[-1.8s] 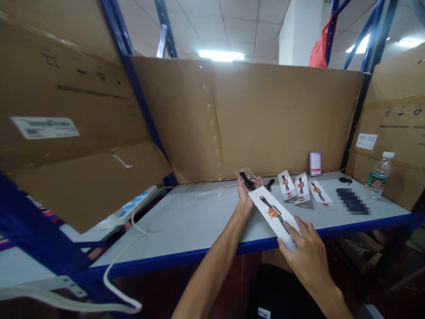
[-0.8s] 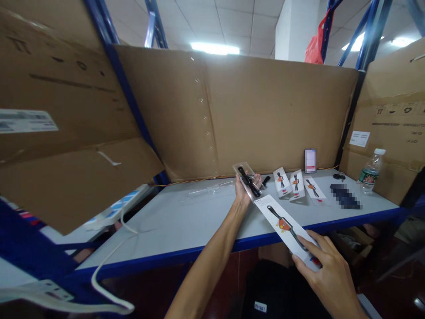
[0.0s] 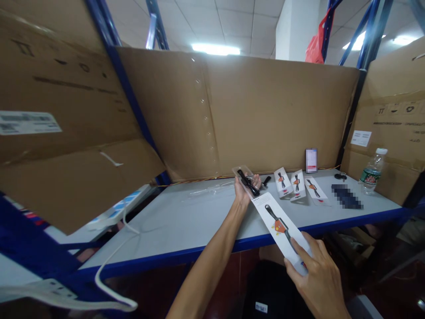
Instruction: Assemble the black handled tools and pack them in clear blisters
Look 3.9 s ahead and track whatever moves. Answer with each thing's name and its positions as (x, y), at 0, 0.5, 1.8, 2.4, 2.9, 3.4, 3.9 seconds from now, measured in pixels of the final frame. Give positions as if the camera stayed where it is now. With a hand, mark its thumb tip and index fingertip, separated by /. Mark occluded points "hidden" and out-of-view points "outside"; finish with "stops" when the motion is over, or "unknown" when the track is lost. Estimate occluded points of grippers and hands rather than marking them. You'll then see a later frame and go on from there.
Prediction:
printed backing card: (282, 228) (259, 195) (262, 182) (326, 199) (309, 190) stops
clear plastic blister: (209, 190) (209, 190) (209, 190) (209, 190) (209, 190) (209, 190) (219, 184)
right hand: (292, 256)/(289, 239) (265, 211)/(267, 199) (272, 194)/(272, 201) (332, 200)/(332, 208) (326, 197)/(329, 198) (319, 197)/(328, 197) unknown

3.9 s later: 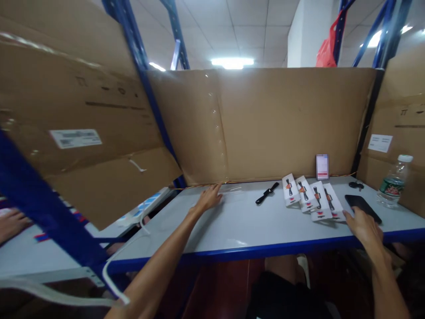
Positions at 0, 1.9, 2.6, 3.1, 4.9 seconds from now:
printed backing card: (333, 201) (333, 201) (333, 201) (333, 201) (357, 217)
black handled tool: (268, 192) (275, 255) (279, 284) hidden (218, 260)
clear plastic blister: (227, 190) (272, 303) (279, 294) (276, 316) (222, 270)
left hand: (223, 194)/(224, 185) (248, 239)/(253, 225) (261, 248)/(268, 234) (253, 246)/(258, 228) (201, 255)/(214, 234)

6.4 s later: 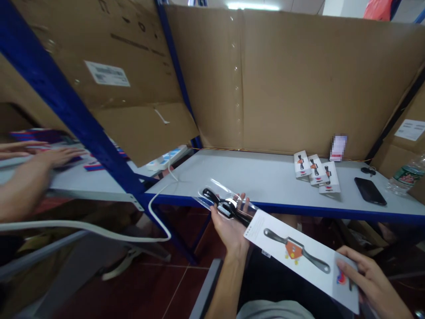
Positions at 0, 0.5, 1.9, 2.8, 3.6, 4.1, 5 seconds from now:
printed backing card: (329, 177) (329, 177) (329, 177) (329, 177) (329, 177) (329, 177) (307, 167)
printed backing card: (298, 253) (307, 257) (274, 238) hidden (295, 198) (298, 165) (285, 162)
black handled tool: (226, 208) (222, 210) (226, 196) hidden hidden hidden hidden
clear plastic blister: (226, 205) (222, 207) (227, 195) hidden hidden hidden hidden
blister-packed tool: (301, 164) (301, 164) (301, 164) (301, 164) (301, 164) (301, 164) (293, 162)
blister-packed tool: (315, 169) (315, 169) (315, 169) (315, 169) (315, 169) (315, 169) (300, 165)
left hand: (214, 205)/(221, 194) (207, 206)/(217, 194) (238, 207)/(256, 201) unknown
right hand: (333, 261)/(333, 269) (342, 265)/(343, 278) (306, 243)/(305, 249) (310, 236)/(301, 233) (291, 213)/(292, 227) (342, 200)/(338, 202) (307, 179)/(302, 175)

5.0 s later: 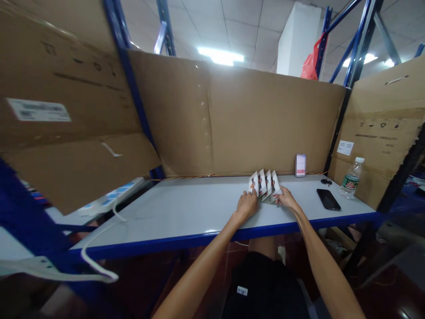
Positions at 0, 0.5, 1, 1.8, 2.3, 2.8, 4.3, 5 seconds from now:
printed backing card: (276, 185) (250, 181) (227, 188) (219, 186) (229, 191) (238, 190) (236, 256) (237, 257)
black handled tool: hidden hidden hidden (221, 186) (229, 191) (239, 191) hidden hidden
clear plastic blister: hidden hidden hidden (219, 186) (229, 191) (238, 190) hidden hidden
printed backing card: (254, 183) (231, 186) (217, 189) (194, 193) (189, 197) hidden (191, 198) (191, 198)
blister-packed tool: (262, 183) (239, 186) (215, 188) (202, 189) (205, 187) hidden (207, 189) (207, 189)
blister-packed tool: (269, 184) (245, 185) (221, 186) (209, 188) (217, 189) hidden (222, 192) (222, 192)
left hand: (252, 203)/(254, 191) (232, 200)/(232, 191) unknown
right hand: (277, 197)/(273, 193) (250, 197)/(248, 194) (232, 197)/(228, 193) (211, 205)/(209, 205) (218, 211)/(217, 211) (245, 204)/(241, 203) (251, 296)/(247, 287) (247, 299)/(245, 293)

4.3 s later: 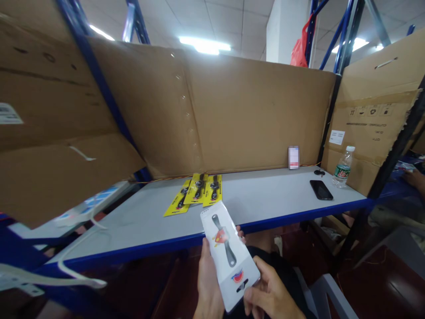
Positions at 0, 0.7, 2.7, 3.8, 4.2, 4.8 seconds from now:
printed backing card: (228, 253) (229, 253) (316, 222) (273, 175) stops
black handled tool: hidden hidden (179, 250) (242, 176) (248, 177) (255, 175)
clear plastic blister: hidden hidden (190, 255) (242, 171) hidden hidden
left hand: (214, 236)/(234, 227) (215, 235)/(233, 226) (154, 253)/(180, 231) (243, 169)/(245, 173) unknown
right hand: (242, 293)/(240, 282) (239, 295)/(238, 289) (347, 258)/(348, 249) (246, 180)/(244, 184) (247, 171)/(245, 179) (253, 174)/(252, 176)

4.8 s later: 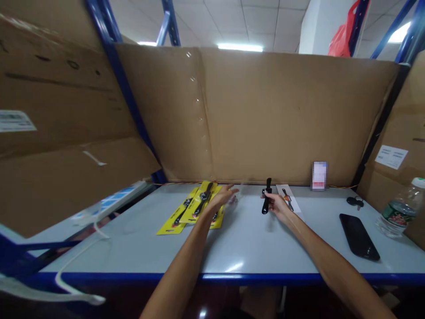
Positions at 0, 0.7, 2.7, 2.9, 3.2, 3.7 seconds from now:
black handled tool: (267, 196) (271, 190) (249, 190) (259, 186) (266, 191) (264, 198)
right hand: (265, 194)/(263, 197) (263, 195)/(269, 198) (246, 188)/(254, 196) (268, 180)/(268, 190) (264, 195)/(264, 199) (267, 198)/(264, 198)

